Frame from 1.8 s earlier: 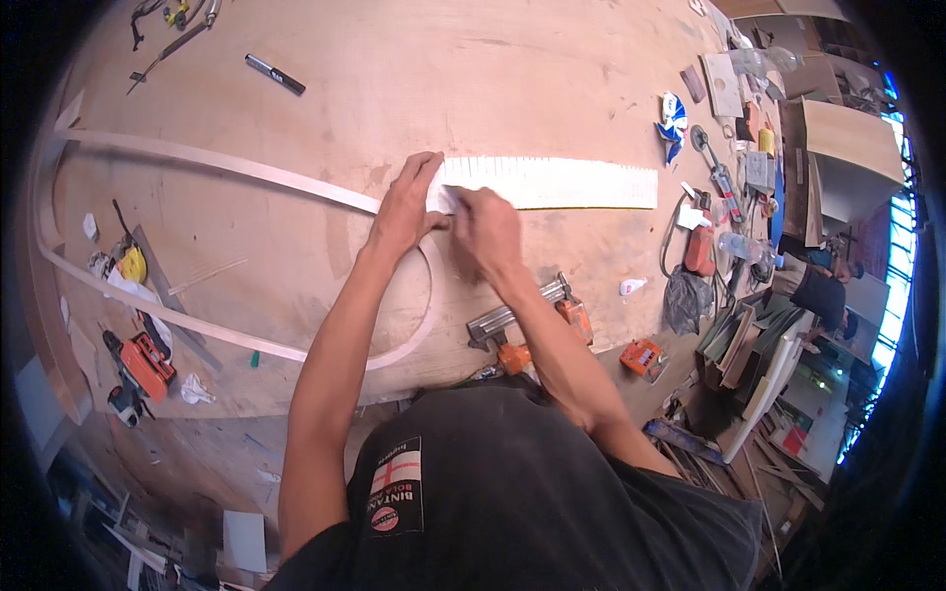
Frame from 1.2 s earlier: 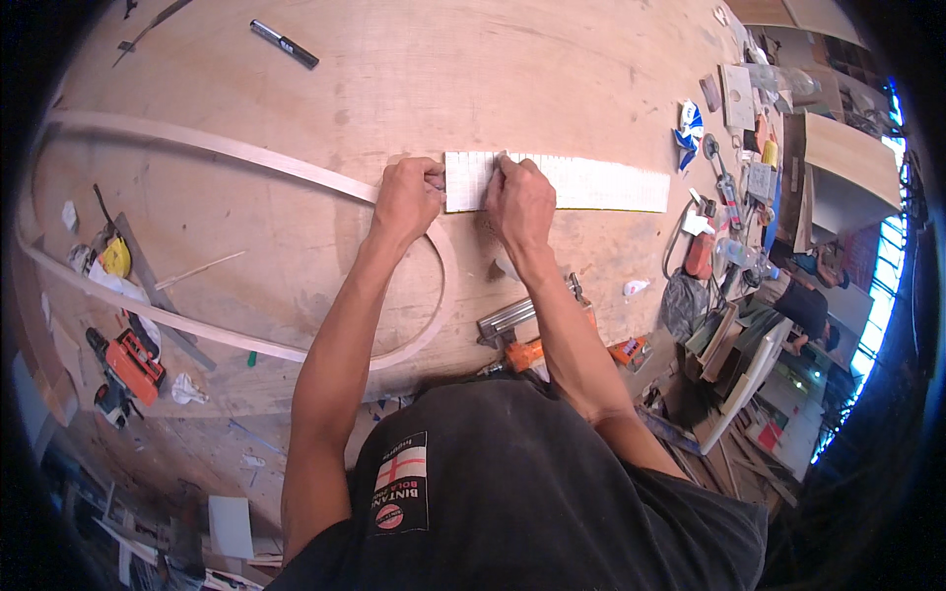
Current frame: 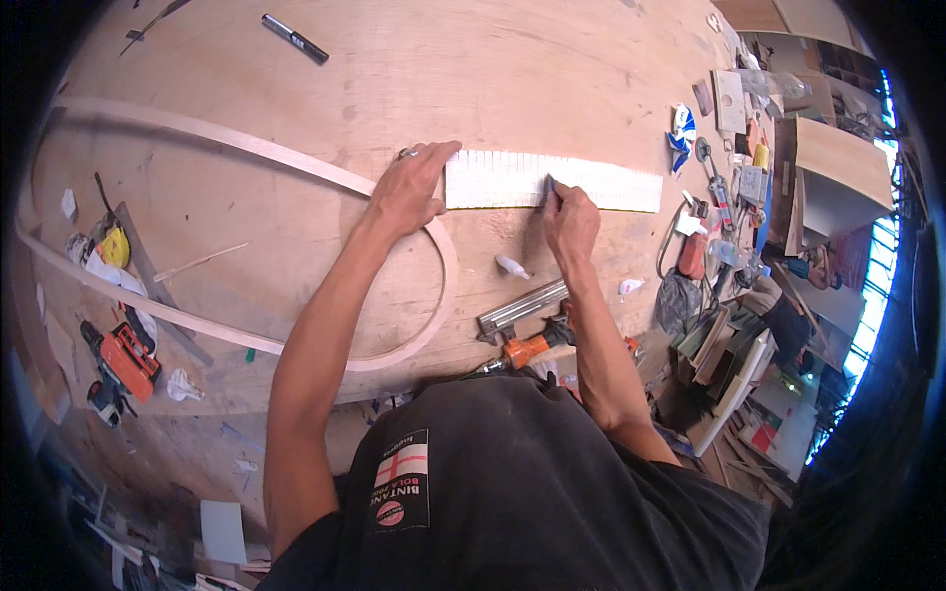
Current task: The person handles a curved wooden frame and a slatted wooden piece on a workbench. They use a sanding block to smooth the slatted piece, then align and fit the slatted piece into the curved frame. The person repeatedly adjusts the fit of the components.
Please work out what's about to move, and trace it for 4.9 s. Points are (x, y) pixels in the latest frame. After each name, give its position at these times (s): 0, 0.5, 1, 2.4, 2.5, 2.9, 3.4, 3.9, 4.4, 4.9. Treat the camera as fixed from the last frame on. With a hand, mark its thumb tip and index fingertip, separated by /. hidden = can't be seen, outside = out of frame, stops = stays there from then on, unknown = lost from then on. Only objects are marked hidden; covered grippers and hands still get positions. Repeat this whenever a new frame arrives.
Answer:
slatted wooden strip: (554, 179) (554, 179) (562, 180) (547, 189) (546, 184) (553, 188) (578, 193) stops
small blue sanding pad: (548, 188) (447, 193) (665, 203) (657, 181) (658, 177) (668, 186) (680, 215) (666, 198) (663, 199) (652, 200)
left hand: (440, 202)/(455, 146) (427, 184)/(449, 144) (435, 175)/(421, 155) (410, 140)/(407, 152) (408, 132)/(407, 147) (412, 123)/(406, 150) (498, 208)/(453, 193) (590, 208)/(603, 199) stops
right hand: (552, 192)/(554, 185) (453, 211)/(451, 200) (665, 207)/(660, 202) (667, 181)/(658, 178) (668, 178)/(659, 176) (680, 187)/(668, 182) (682, 225)/(687, 216) (666, 210)/(672, 199) (667, 215)/(669, 201) (652, 218)/(656, 203)

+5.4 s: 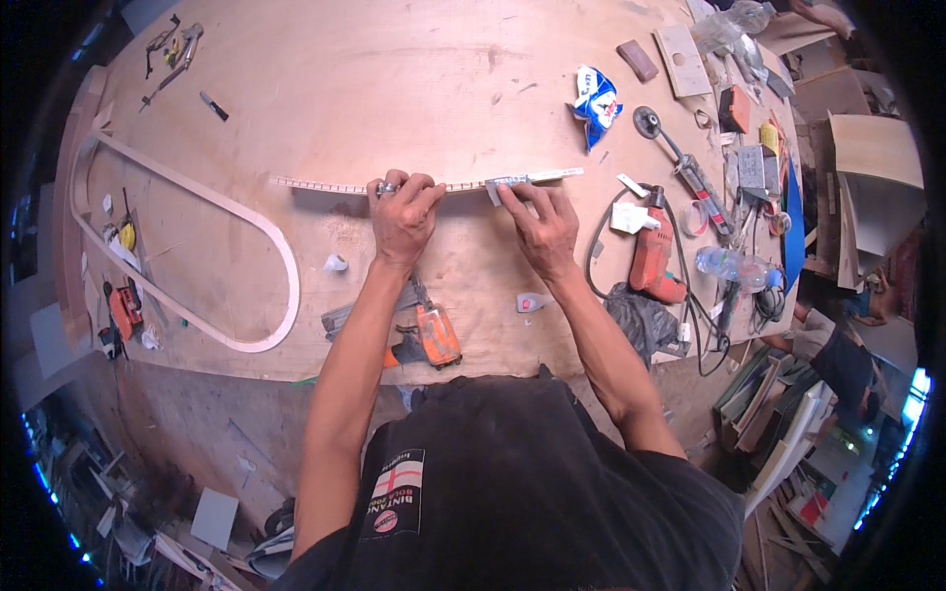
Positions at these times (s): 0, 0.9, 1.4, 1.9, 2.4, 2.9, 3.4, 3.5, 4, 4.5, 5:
slatted wooden strip: (440, 188) (440, 187) (438, 186) (424, 191) (415, 189) stops
small blue sanding pad: (507, 188) (583, 175) (505, 196) (468, 197) (424, 205) (355, 210) (348, 197) (345, 211) (555, 186) (379, 203) (299, 194)
left hand: (436, 198)/(444, 191) (443, 194)/(446, 191) (438, 196)/(438, 182) (314, 195)/(310, 177) (315, 191)/(310, 184) (318, 190)/(314, 184) (320, 190)/(314, 183) (320, 189)/(315, 181) (295, 195)/(287, 173) (286, 192)/(278, 173) (297, 189)/(297, 177)
right hand: (519, 211)/(503, 188) (588, 186)/(586, 169) (521, 215)/(513, 194) (480, 218)/(466, 197) (436, 226)/(423, 203) (368, 227)/(355, 207) (352, 227)/(341, 204) (365, 230)/(353, 209) (552, 195)/(557, 186) (389, 227)/(380, 205) (309, 216)/(289, 195)

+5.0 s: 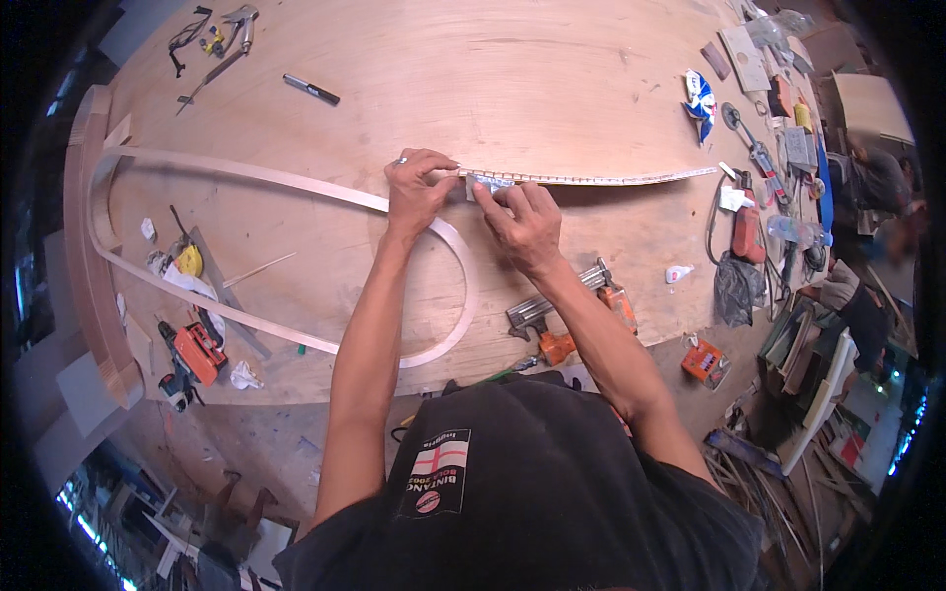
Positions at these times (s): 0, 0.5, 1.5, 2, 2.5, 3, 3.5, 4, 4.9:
small blue sanding pad: (488, 185) (479, 194) (530, 175) (510, 160) (537, 161) (539, 185) (540, 202) (567, 183) (494, 172)
right hand: (497, 209)/(481, 186) (489, 213)/(471, 194) (540, 165)/(539, 156) (509, 149)/(510, 148) (545, 148)/(543, 145) (552, 201)/(539, 187) (550, 220)/(538, 206) (571, 211)/(562, 197) (495, 195)/(494, 182)

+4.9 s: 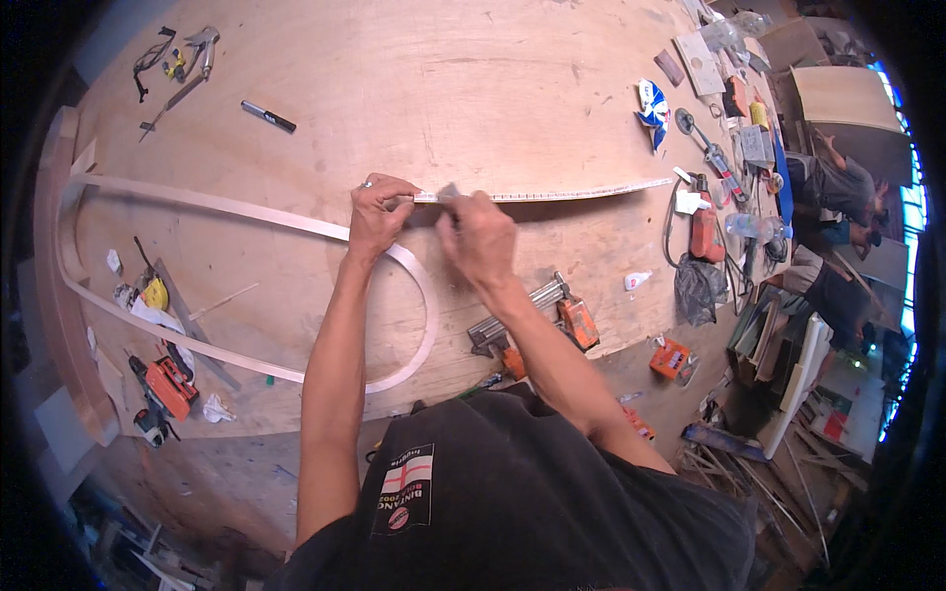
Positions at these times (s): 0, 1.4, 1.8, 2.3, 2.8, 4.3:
small blue sanding pad: (448, 195) (448, 177) (441, 193) (481, 202) (453, 226) (638, 189)
right hand: (449, 218)/(448, 204) (454, 168)/(452, 164) (447, 180)/(446, 176) (488, 226)/(477, 213) (468, 241)/(458, 226) (649, 209)/(650, 205)

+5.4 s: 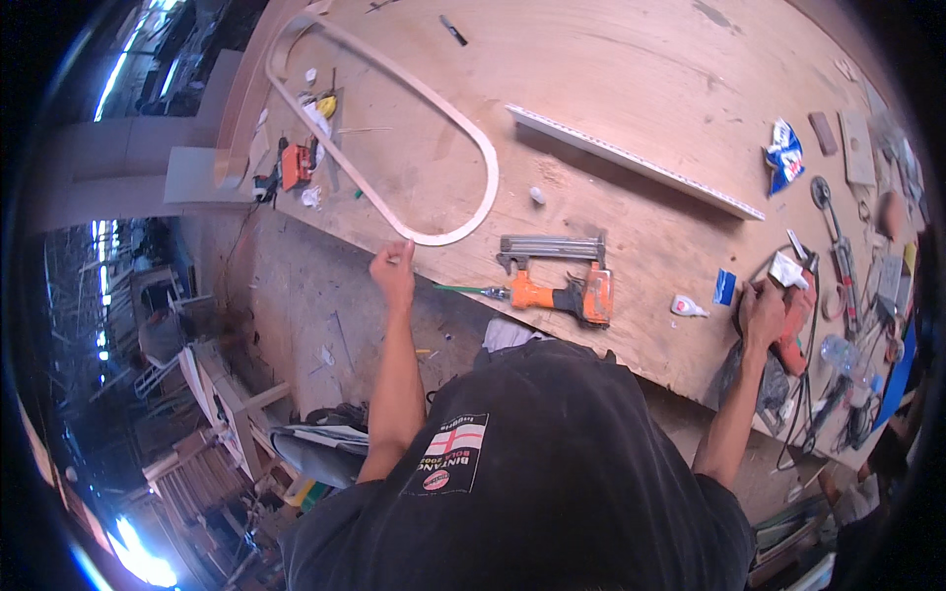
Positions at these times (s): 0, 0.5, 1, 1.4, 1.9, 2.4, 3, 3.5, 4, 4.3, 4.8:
thin oval wooden frame: (384, 133) (384, 133) (380, 115) (385, 116) (381, 116) (375, 105) (364, 107) (363, 109) (371, 106) (378, 113) (391, 120)
left hand: (411, 241)/(406, 250) (381, 246)/(362, 235) (388, 170)/(372, 170) (376, 165)/(367, 166) (376, 175)/(378, 173) (398, 181)/(405, 180) (403, 182)/(410, 179) (404, 184)/(412, 179) (402, 195)/(401, 183) (414, 212)/(417, 205) (400, 210)/(408, 210)
right hand: (749, 284)/(757, 286) (606, 240)/(607, 232) (474, 134)/(487, 115) (461, 115)/(472, 95) (472, 115)/(476, 97) (467, 202)/(468, 195) (413, 192)/(415, 176) (405, 190)/(406, 184) (400, 218)/(404, 206) (436, 248)/(443, 240) (589, 303)/(595, 323)

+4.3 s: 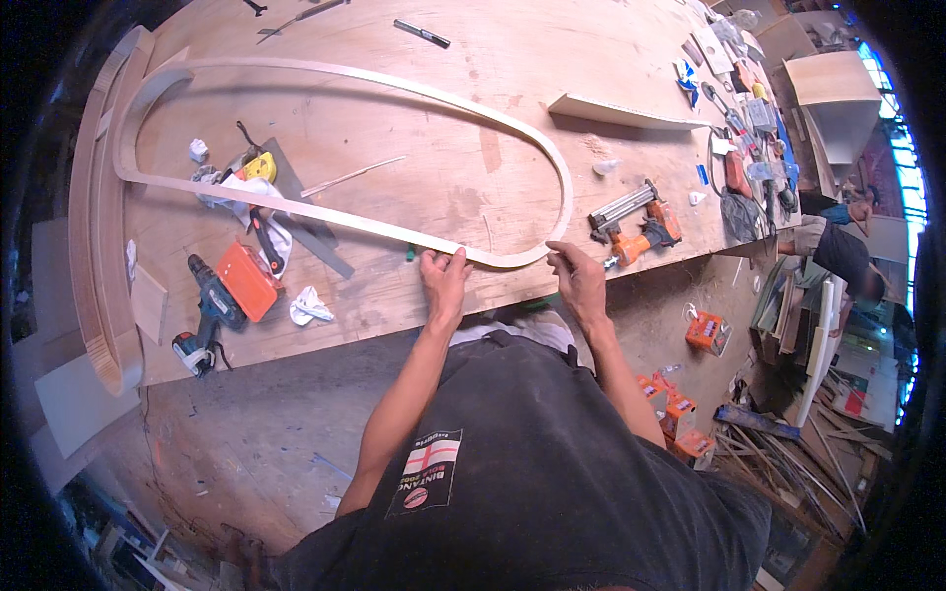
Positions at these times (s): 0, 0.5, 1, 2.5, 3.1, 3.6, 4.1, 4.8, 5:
thin oval wooden frame: (347, 151) (381, 152) (398, 144) (378, 135) (376, 136) (378, 140) (404, 140) (383, 138) (358, 144)
orange pneumatic nail gun: (636, 225) (636, 225) (640, 219) (702, 228) stops
left hand: (460, 249)/(443, 245) (457, 251)/(461, 247) (449, 249)/(450, 240) (473, 228)/(477, 220) (475, 225)/(480, 225) (483, 226)/(480, 225) (516, 242)/(508, 234) (475, 238)/(492, 232) (431, 238)/(442, 225)
right hand: (552, 256)/(553, 246) (645, 234)/(647, 248) (628, 227)/(627, 240) (588, 141)/(581, 134) (585, 149)/(575, 151) (589, 155)/(575, 157) (588, 162)/(579, 171) (493, 81)/(494, 59) (445, 87)/(443, 85)

